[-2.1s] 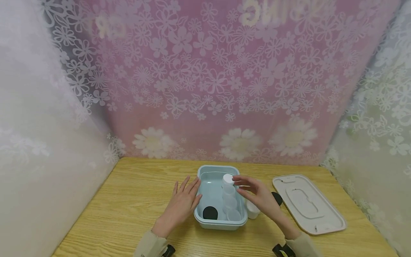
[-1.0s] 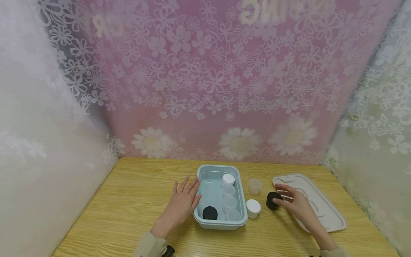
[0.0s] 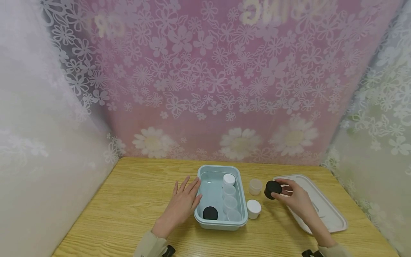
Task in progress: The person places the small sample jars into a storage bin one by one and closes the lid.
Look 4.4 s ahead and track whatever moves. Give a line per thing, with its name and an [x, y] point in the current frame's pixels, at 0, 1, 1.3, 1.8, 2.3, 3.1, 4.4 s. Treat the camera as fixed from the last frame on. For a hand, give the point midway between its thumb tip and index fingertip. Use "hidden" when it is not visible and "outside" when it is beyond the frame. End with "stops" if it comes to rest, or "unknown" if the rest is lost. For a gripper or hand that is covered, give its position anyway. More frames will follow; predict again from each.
small black jar: [273, 190] [232, 182] [218, 187] [211, 195] [210, 201] stops
right hand: [276, 187] [237, 179] [223, 184] [215, 193] [215, 199] [226, 181] [256, 204]

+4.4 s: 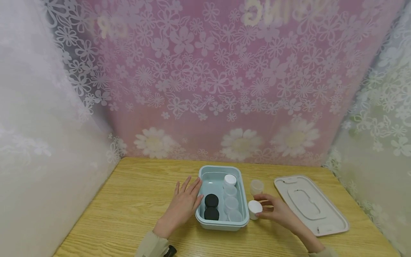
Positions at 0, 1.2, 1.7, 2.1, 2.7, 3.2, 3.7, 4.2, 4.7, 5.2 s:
small white jar: [255, 209] [251, 183] [231, 176] [219, 179] [213, 189] stops
right hand: [258, 204] [255, 181] [235, 174] [223, 178] [217, 186] [216, 187] [220, 179] [238, 166] [253, 168] [260, 180]

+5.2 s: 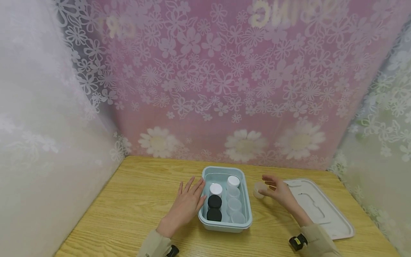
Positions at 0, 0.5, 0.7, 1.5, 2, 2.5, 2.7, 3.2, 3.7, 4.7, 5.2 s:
small translucent jar: [259, 190] [260, 189] [260, 184] [246, 169] [231, 169] [222, 173] [221, 175] [218, 177] [218, 179] [217, 182] [216, 182]
right hand: [264, 182] [264, 186] [264, 181] [251, 167] [235, 167] [226, 172] [225, 174] [223, 175] [223, 177] stops

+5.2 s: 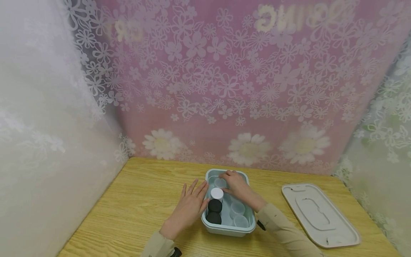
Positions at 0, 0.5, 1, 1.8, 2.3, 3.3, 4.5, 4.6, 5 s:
white plastic bin lid: [320, 214] [320, 214] [320, 214] [320, 214] [320, 214] [320, 216] [310, 195] [305, 193] [284, 186]
left hand: [213, 191] [213, 192] [217, 191] [272, 191] [303, 209] [300, 215] [287, 192] [282, 190] [259, 181]
right hand: [225, 183] [231, 179] [257, 181] [312, 186] [335, 194] [345, 211] [336, 197] [332, 194] [312, 186]

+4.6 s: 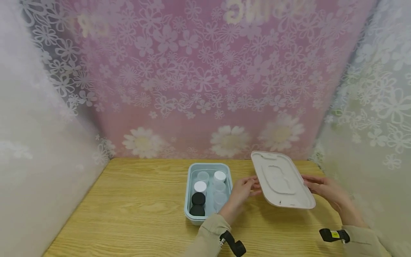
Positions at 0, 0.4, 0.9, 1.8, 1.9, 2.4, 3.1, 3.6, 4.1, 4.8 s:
white plastic bin lid: [281, 179] [262, 174] [241, 173] [217, 172] [217, 172] [216, 168] [215, 160] [214, 157] [212, 158] [210, 165]
left hand: [260, 178] [238, 171] [218, 169] [197, 171] [197, 171] [197, 168] [194, 162] [193, 161] [192, 166] [191, 166]
right hand: [305, 178] [287, 172] [267, 169] [245, 165] [244, 165] [244, 162] [243, 159] [243, 158] [242, 160] [240, 165]

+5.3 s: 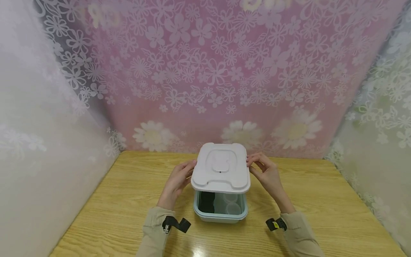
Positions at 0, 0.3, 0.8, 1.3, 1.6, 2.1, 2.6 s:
white plastic bin lid: [221, 166] [220, 166] [218, 165] [219, 167] [220, 169] [220, 177] [219, 184]
left hand: [202, 162] [201, 160] [199, 160] [200, 160] [201, 162] [201, 169] [200, 176]
right hand: [251, 166] [250, 165] [252, 159] [248, 162] [248, 164] [248, 171] [247, 177]

